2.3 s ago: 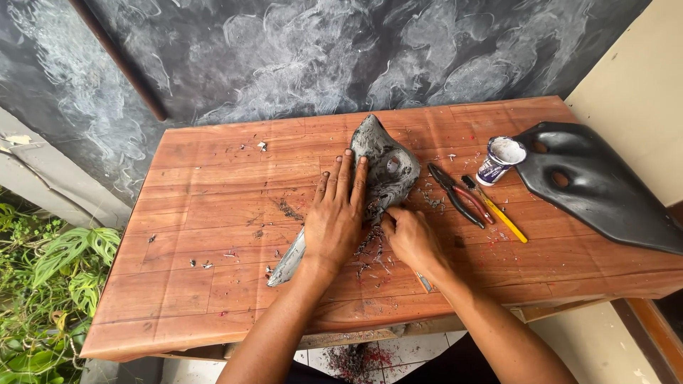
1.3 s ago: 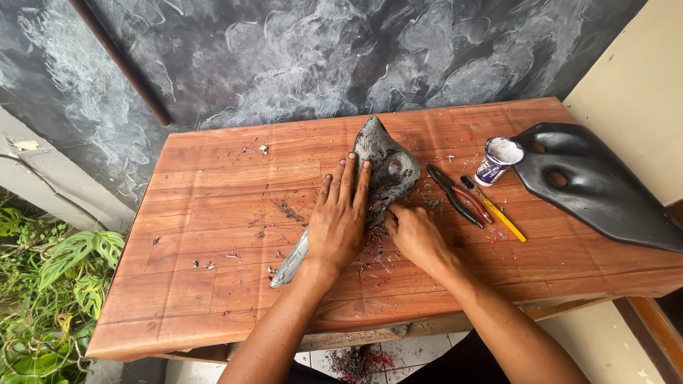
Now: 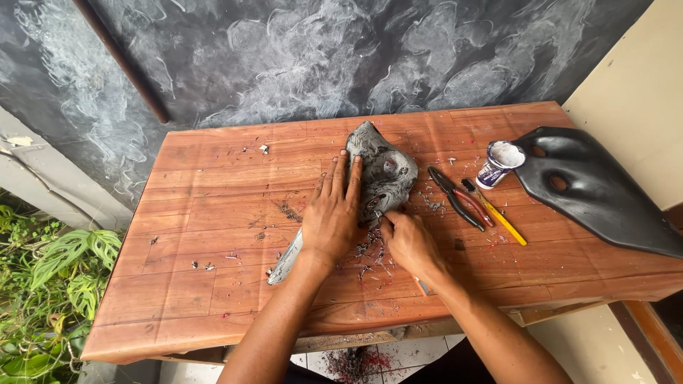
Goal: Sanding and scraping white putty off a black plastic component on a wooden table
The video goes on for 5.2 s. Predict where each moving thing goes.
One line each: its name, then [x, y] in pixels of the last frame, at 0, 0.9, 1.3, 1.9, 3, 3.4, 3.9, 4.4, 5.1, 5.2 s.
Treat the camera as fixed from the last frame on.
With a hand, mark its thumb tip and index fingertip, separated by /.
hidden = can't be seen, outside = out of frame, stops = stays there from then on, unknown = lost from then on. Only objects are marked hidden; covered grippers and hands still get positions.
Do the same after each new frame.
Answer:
putty-covered grey plastic panel: [368, 196] [363, 197] [362, 197] [356, 197] [348, 207] [343, 215] [339, 218] [336, 215] stops
orange utility knife: [420, 282] [415, 281] [399, 252] [377, 213] [391, 187] [392, 207] [430, 214] [474, 222] [462, 205] [461, 203]
left hand: [347, 219]/[357, 159] [346, 218]/[350, 157] [360, 231]/[349, 158] [356, 232]/[345, 157] [344, 243]/[341, 168] [339, 242]/[333, 185] [388, 246]/[362, 177] [390, 234]/[372, 181] [388, 228]/[355, 175] [388, 227]/[355, 174]
right hand: [385, 231]/[382, 230] [381, 230]/[379, 221] [384, 220]/[382, 215] [370, 223]/[374, 212] [395, 224]/[389, 193] [384, 225]/[395, 213] [411, 221]/[388, 201] [424, 227]/[388, 217] [396, 222]/[391, 221] [396, 220]/[392, 221]

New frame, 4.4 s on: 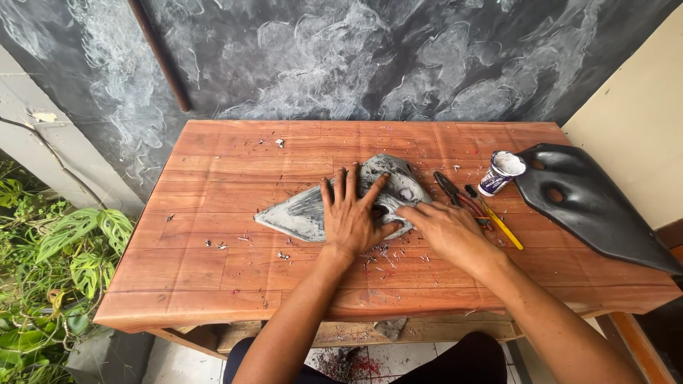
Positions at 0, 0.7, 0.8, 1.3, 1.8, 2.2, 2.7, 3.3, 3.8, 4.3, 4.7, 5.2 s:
orange utility knife: [478, 221] [468, 204] [467, 202] [457, 192] [445, 182] [443, 176] [467, 194] [446, 175] [433, 167] [449, 169] [434, 161] [419, 157]
left hand: [398, 227]/[385, 175] [396, 220]/[370, 168] [397, 219]/[370, 168] [393, 214]/[370, 168] [389, 212]/[370, 168] [385, 213]/[369, 168] [390, 223]/[367, 167] [384, 219]/[366, 169] [378, 216]/[363, 169] [384, 217]/[361, 169] [378, 216]/[360, 169] [372, 217]/[355, 171]
right hand: [431, 222]/[396, 211] [405, 215]/[399, 215] [405, 213]/[400, 216] [405, 212]/[399, 214] [402, 210]/[397, 213] [397, 210]/[397, 210] [402, 217]/[401, 212] [398, 208]/[396, 209] [388, 200]/[386, 209] [397, 206]/[400, 206] [389, 204]/[393, 202] [375, 203]/[378, 201]

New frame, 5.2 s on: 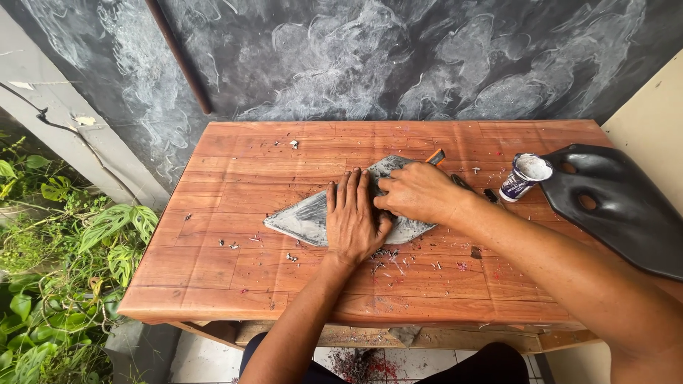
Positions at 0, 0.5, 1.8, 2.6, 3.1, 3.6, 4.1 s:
orange utility knife: [433, 159] [449, 172] [450, 162] [430, 157] [433, 154] [418, 184] [417, 171]
left hand: [384, 220]/[367, 173] [390, 223]/[366, 174] [391, 221]/[366, 175] [385, 219]/[365, 176] [380, 225]/[364, 176] [357, 210]/[333, 182] [353, 189]/[336, 162]
right hand: [387, 205]/[390, 204] [402, 206]/[406, 212] [401, 206]/[403, 207] [388, 206]/[399, 205] [383, 202]/[381, 198] [370, 217]/[367, 169] [373, 214]/[370, 151]

